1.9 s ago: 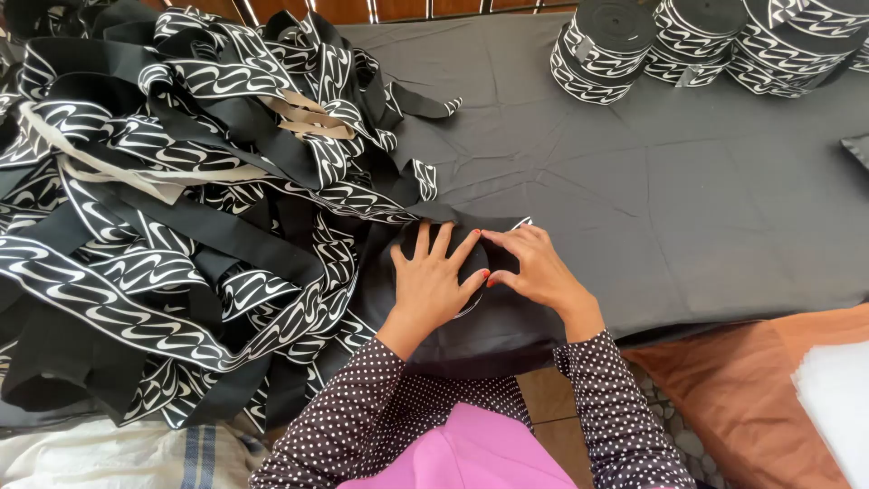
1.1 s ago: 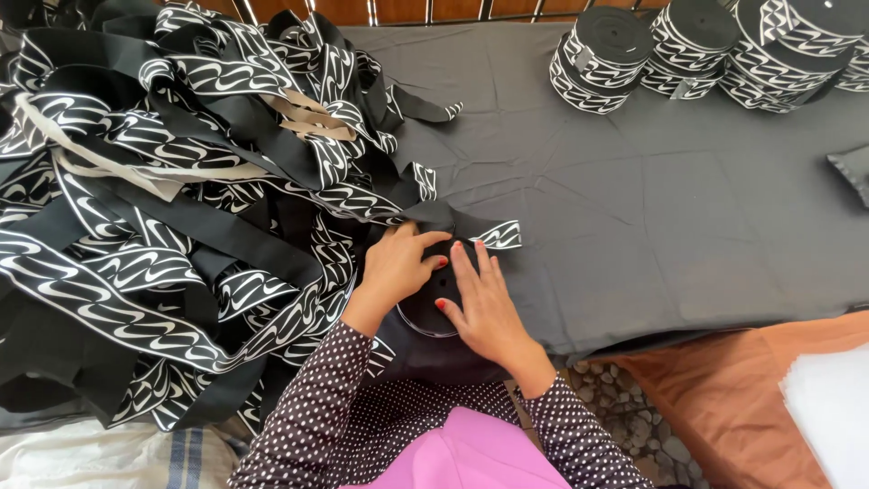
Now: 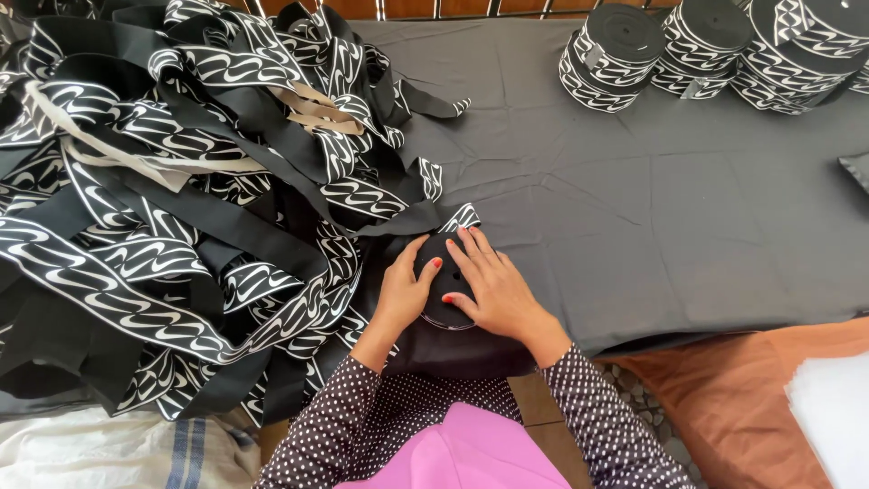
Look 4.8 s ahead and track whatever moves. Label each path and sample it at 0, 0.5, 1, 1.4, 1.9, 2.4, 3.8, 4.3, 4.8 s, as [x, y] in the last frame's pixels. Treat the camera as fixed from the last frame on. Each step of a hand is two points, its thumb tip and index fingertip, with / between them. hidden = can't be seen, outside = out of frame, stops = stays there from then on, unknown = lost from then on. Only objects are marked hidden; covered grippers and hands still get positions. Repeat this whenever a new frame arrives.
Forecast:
loose length of patterned elastic band: [462, 217] [458, 214] [453, 218] [446, 216] [444, 216] [446, 210] [530, 179] [498, 225] [446, 153]
right hand: [445, 299]/[448, 243] [435, 277]/[453, 229] [443, 273]/[454, 232] [445, 280]/[446, 224] [447, 260]/[449, 219] [442, 223]/[440, 198] [545, 188]/[556, 194] [438, 182]/[441, 143] [431, 161]/[429, 158]

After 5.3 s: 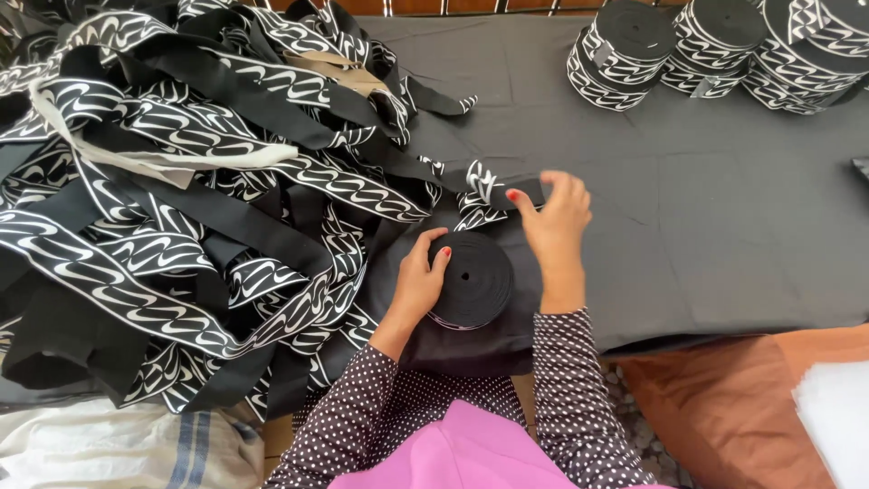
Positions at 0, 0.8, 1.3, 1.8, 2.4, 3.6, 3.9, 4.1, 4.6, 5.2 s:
loose length of patterned elastic band: [496, 190] [484, 186] [570, 202] [534, 188] [582, 193] [613, 145] [521, 185] [527, 186] [518, 193] [524, 205]
right hand: [507, 193]/[544, 180] [433, 162]/[429, 158] [602, 178]/[599, 180] [445, 180]/[456, 135] [611, 180]/[634, 177] [663, 158]/[666, 140] [529, 195]/[514, 183] [495, 222]/[465, 220] [489, 231]/[484, 226] [524, 233]/[516, 240]

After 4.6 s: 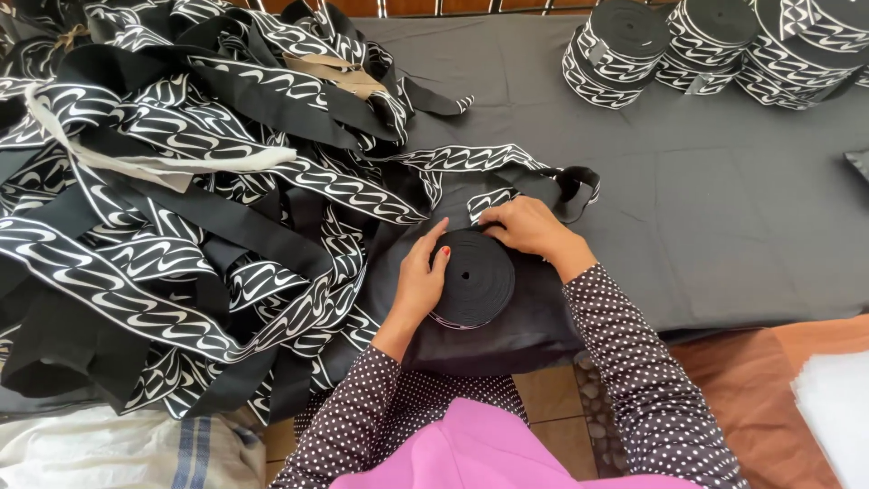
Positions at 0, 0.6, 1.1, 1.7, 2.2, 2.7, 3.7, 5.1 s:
loose length of patterned elastic band: [516, 194] [522, 205] [533, 204] [533, 204] [533, 204] [533, 204] [533, 204] [513, 188]
left hand: [445, 250]/[447, 219] [444, 250]/[450, 223] [442, 249]/[449, 226] [431, 255]/[430, 231] [426, 245]/[434, 221] [437, 236]/[441, 218] [420, 247]/[417, 228] [433, 249]/[436, 228]
right hand: [487, 232]/[483, 227] [523, 233]/[515, 240] [532, 263]/[535, 232] [479, 266]/[499, 248] [467, 258]/[474, 227] [460, 252]/[467, 211] [468, 263]/[497, 228] [481, 222]/[468, 204]

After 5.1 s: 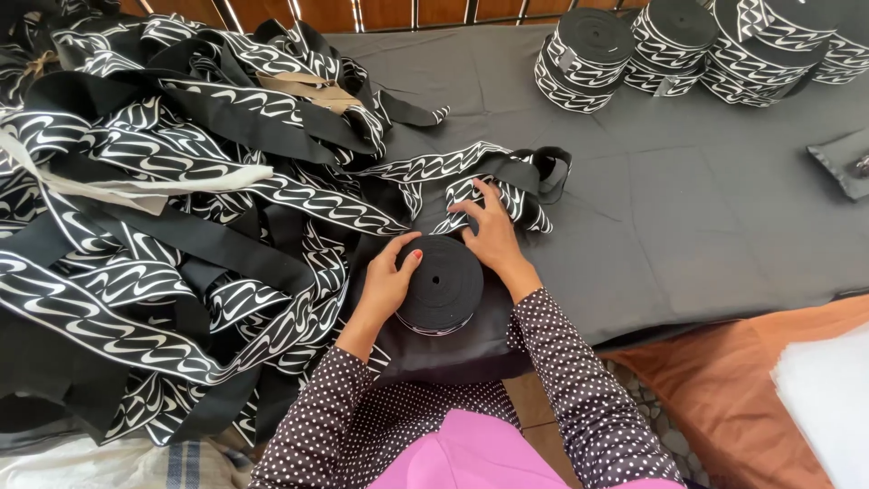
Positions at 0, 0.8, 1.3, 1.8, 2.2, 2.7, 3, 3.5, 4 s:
roll of black and white patterned elastic band: [437, 281] [440, 285] [447, 258] [449, 284] [421, 273] stops
loose length of patterned elastic band: [492, 194] [505, 195] [505, 195] [505, 195] [512, 226] [519, 237] [527, 214] [542, 185] [536, 197]
left hand: [418, 258]/[420, 237] [394, 233]/[422, 238] [448, 269]/[428, 218] [450, 335]/[433, 235] [429, 328]/[436, 246] stops
right hand: [465, 228]/[451, 211] [465, 301]/[476, 270] [459, 285]/[488, 244] [452, 299]/[487, 231] [488, 289]/[450, 248] [499, 260]/[508, 247] [486, 223]/[546, 203] [517, 211]/[541, 177] [478, 279]/[476, 272]

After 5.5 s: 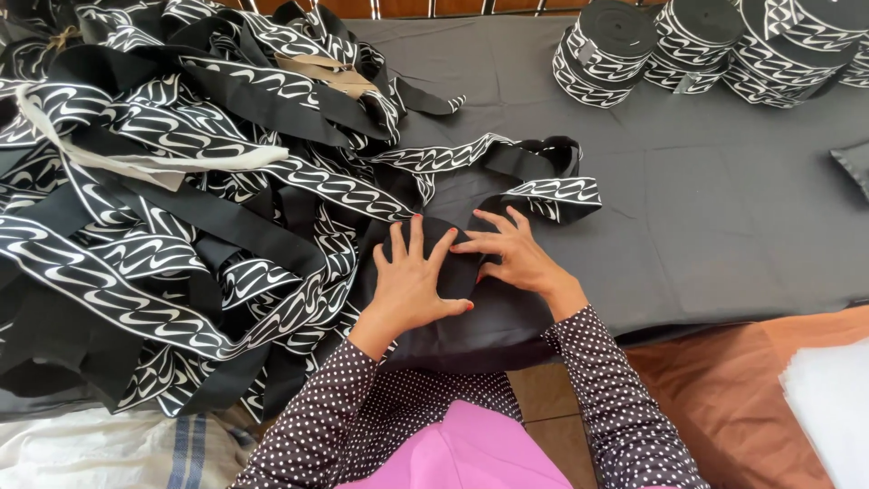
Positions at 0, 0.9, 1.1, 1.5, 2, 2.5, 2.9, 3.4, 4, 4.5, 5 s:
loose length of patterned elastic band: [546, 193] [549, 195] [548, 197] [549, 195] [544, 193] [540, 190] [540, 192] [540, 196] [536, 201] [533, 204] [528, 207]
left hand: [467, 311]/[450, 232] [487, 295]/[453, 234] [483, 299]/[457, 236] [474, 314]/[476, 243] [468, 322]/[481, 232] [498, 286]/[450, 228] [483, 303]/[467, 237] [505, 299]/[464, 235] [476, 329]/[488, 234] [484, 302]/[475, 225] [460, 304]/[481, 234]
right hand: [478, 274]/[457, 251] [480, 278]/[462, 254] [485, 273]/[467, 250] [496, 268]/[497, 262] [492, 259]/[483, 230] [490, 256]/[474, 236] [496, 252]/[478, 234] [495, 257]/[477, 236] [503, 257]/[486, 239] [501, 257]/[483, 236] [496, 254]/[491, 244]

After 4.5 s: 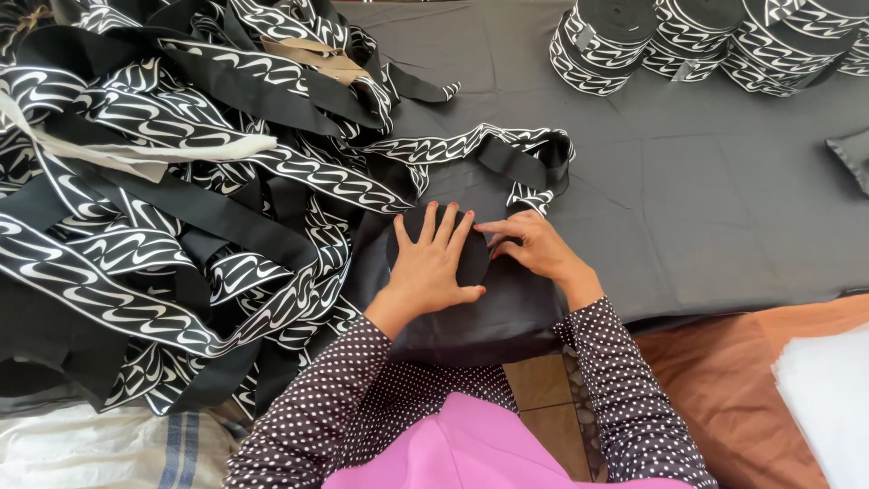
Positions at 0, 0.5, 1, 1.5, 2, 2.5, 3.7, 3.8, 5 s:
loose length of patterned elastic band: [530, 194] [523, 197] [519, 197] [516, 205] [512, 204] [510, 201] [508, 195] [503, 206] [524, 217]
left hand: [479, 294]/[470, 216] [455, 297]/[476, 225] [472, 284]/[491, 241] [469, 280]/[483, 241] [484, 297]/[484, 230] [365, 249]/[374, 249] [412, 274]/[396, 267] [420, 285]/[400, 268] [471, 289]/[479, 234]
right hand: [496, 248]/[478, 227] [491, 245]/[486, 235] [497, 249]/[493, 203] [516, 211]/[516, 207] [474, 253]/[473, 231] [478, 228]/[469, 219] [470, 252]/[484, 243] [480, 263]/[480, 257] [529, 252]/[538, 209]

